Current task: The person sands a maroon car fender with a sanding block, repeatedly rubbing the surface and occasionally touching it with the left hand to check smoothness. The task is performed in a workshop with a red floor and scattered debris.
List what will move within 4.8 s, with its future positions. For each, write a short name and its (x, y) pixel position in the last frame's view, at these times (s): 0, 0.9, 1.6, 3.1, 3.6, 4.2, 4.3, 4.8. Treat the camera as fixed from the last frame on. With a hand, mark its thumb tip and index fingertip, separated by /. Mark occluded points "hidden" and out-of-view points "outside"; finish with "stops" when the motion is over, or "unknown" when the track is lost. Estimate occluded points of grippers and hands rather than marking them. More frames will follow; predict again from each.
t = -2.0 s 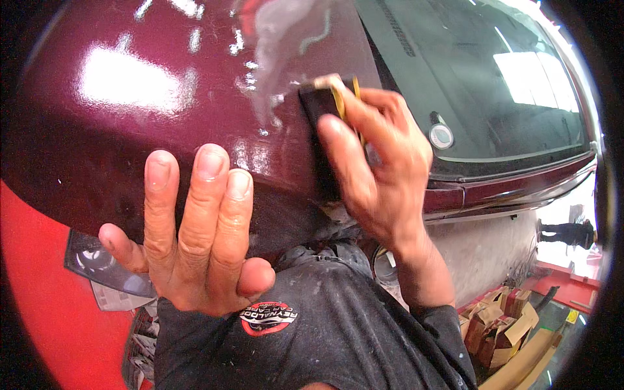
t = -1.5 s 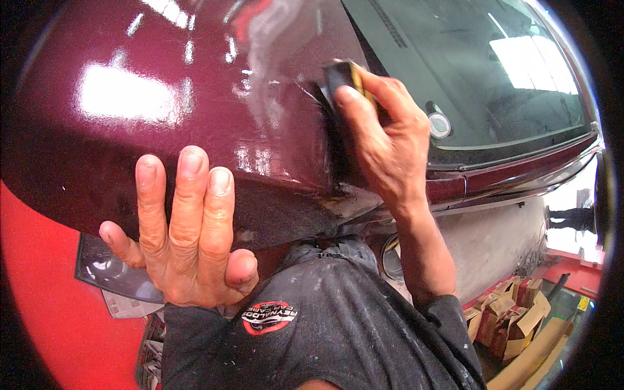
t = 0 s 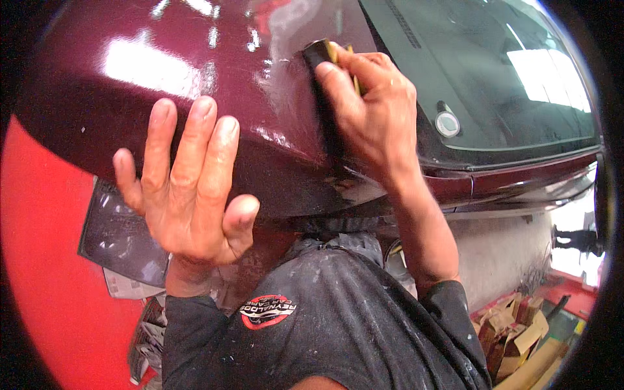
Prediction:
wooden sanding block wrapped in black and yellow sandpaper: (328, 64) (402, 118) (385, 112) (344, 107) (305, 81) (303, 78) (314, 101) (367, 89)
left hand: (254, 206)/(217, 120) (377, 176)/(348, 115) (375, 170)/(344, 117) (287, 283)/(286, 285) (295, 299)/(293, 299) (291, 287)/(289, 288) (286, 288)/(283, 288) (220, 249)/(175, 232)
right hand: (324, 79)/(332, 54) (407, 121)/(399, 95) (390, 117)/(382, 87) (351, 130)/(338, 102) (326, 117)/(305, 84) (317, 110)/(301, 74) (321, 131)/(310, 91) (366, 97)/(364, 73)

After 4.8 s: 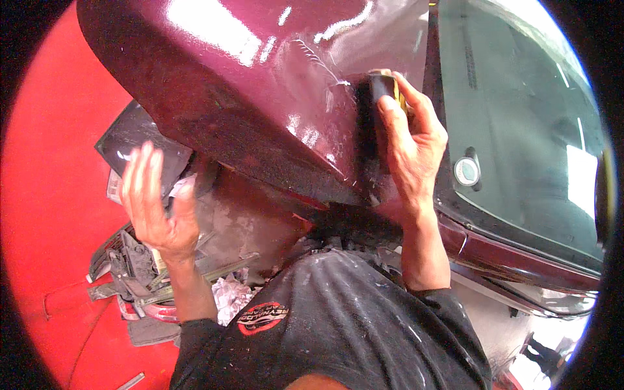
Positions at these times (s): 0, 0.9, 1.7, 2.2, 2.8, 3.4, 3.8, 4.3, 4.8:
wooden sanding block wrapped in black and yellow sandpaper: (385, 96) (379, 101) (308, 85) (332, 59) (389, 93) (412, 129) (358, 108) (318, 68) (312, 73)
left hand: (186, 180)/(159, 150) (336, 163)/(326, 90) (204, 64)/(206, 15) (210, 57)/(213, 15) (244, 85)/(229, 17) (372, 201)/(374, 132) (279, 99)/(255, 26) (232, 65)/(218, 8) (231, 70)/(213, 12)
right hand: (381, 102)/(390, 80) (373, 110)/(383, 78) (303, 106)/(310, 65) (322, 68)/(346, 49) (389, 77)/(408, 64) (418, 118)/(413, 102) (358, 138)/(361, 101) (331, 104)/(311, 69) (327, 108)/(310, 71)

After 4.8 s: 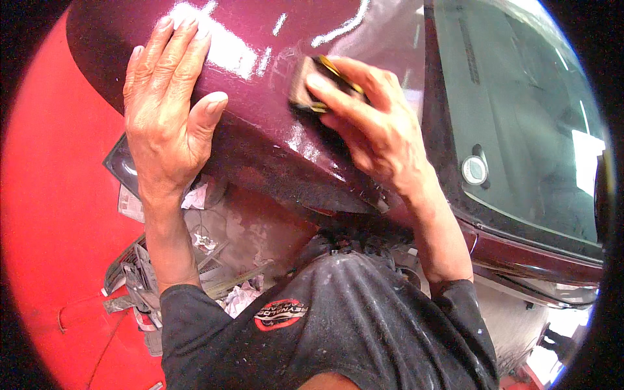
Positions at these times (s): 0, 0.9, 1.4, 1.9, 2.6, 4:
wooden sanding block wrapped in black and yellow sandpaper: (317, 86) (314, 68) (399, 117) (401, 120) (362, 101) (432, 130)
left hand: (235, 91)/(211, 31) (236, 95)/(216, 28) (348, 162)/(313, 68) (357, 178)/(343, 108) (233, 73)/(195, 27) (384, 193)/(367, 120)
right hand: (334, 120)/(315, 85) (320, 101)/(314, 61) (398, 126)/(407, 97) (400, 139)/(404, 106) (371, 122)/(351, 98) (428, 141)/(438, 108)

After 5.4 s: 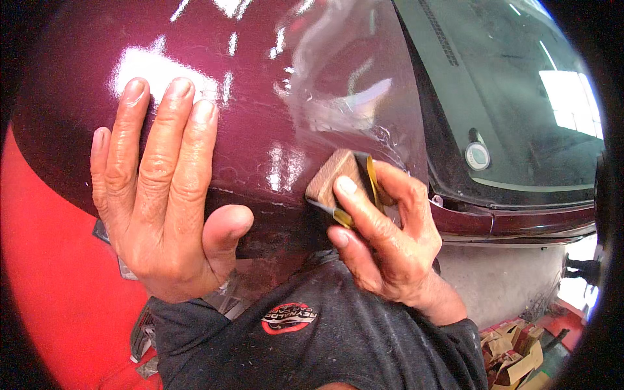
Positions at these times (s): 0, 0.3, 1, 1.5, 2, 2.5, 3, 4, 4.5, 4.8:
wooden sanding block wrapped in black and yellow sandpaper: (341, 187) (376, 122) (347, 140) (351, 126) (386, 120) (437, 163) (459, 174) (377, 135) (361, 126) (336, 111)
left hand: (262, 214)/(197, 104) (260, 216)/(201, 104) (255, 211)/(202, 102) (249, 196)/(210, 99) (254, 188)/(216, 95) (379, 201)/(337, 106) (415, 213)/(402, 156) (243, 185)/(154, 114) (253, 182)/(157, 116) (253, 187)/(153, 120)
right hand: (342, 225)/(340, 181) (374, 150)/(382, 105) (348, 176)/(351, 129) (344, 149)/(349, 109) (386, 131)/(395, 103) (434, 172)/(444, 140) (458, 186)/(464, 156) (386, 156)/(375, 139) (371, 151)/(352, 130) (358, 144)/(336, 121)

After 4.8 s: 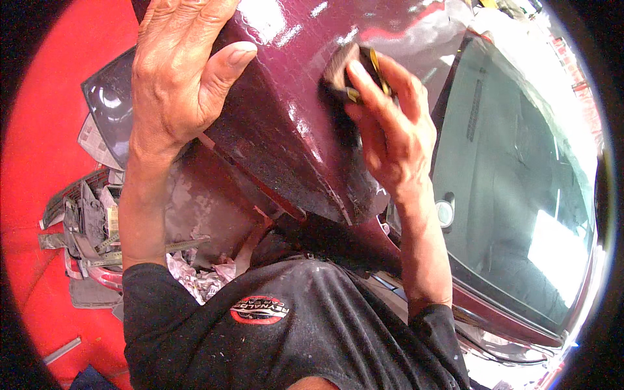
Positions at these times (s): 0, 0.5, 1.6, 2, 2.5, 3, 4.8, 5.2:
wooden sanding block wrapped in black and yellow sandpaper: (353, 74) (366, 94) (411, 130) (406, 143) (367, 140) (347, 86) (402, 180) (387, 165)
right hand: (352, 116)/(349, 75) (356, 120)/(356, 81) (404, 135)/(426, 109) (398, 152)/(419, 124) (356, 166)/(370, 136) (344, 126)/(344, 87) (404, 208)/(415, 179) (377, 200)/(397, 168)

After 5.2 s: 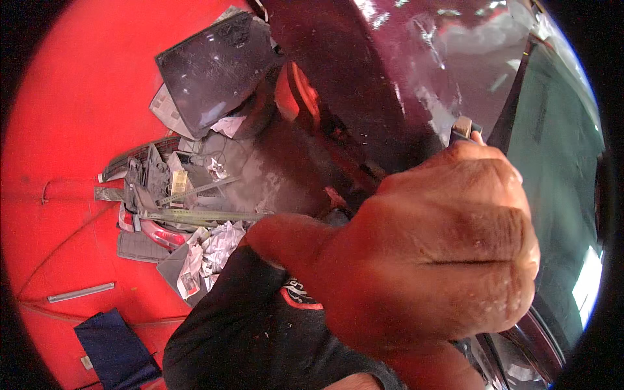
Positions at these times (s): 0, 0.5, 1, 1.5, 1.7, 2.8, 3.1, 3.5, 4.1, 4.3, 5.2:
wooden sanding block wrapped in black and yellow sandpaper: (464, 132) (450, 79) (441, 52) (433, 52) (460, 50) (489, 198) (487, 187) (459, 124) (439, 97) (433, 58) (439, 89)
left hand: outside/(502, 295) (252, 47)/outside (176, 109)/(244, 35) (187, 98)/(256, 36) (212, 83)/(279, 21) (436, 195)/(458, 129) (424, 132)/(435, 53) (389, 23)/outside (395, 13)/outside (391, 17)/outside (388, 18)/outside
right hand: (454, 166)/(473, 137) (435, 98)/(458, 71) (436, 64)/(452, 50) (426, 61)/(446, 49) (457, 52)/(473, 50) (484, 207)/(497, 192) (477, 199)/(499, 180) (446, 151)/(464, 120) (431, 126)/(435, 88) (430, 98)/(429, 55) (429, 114)/(436, 76)

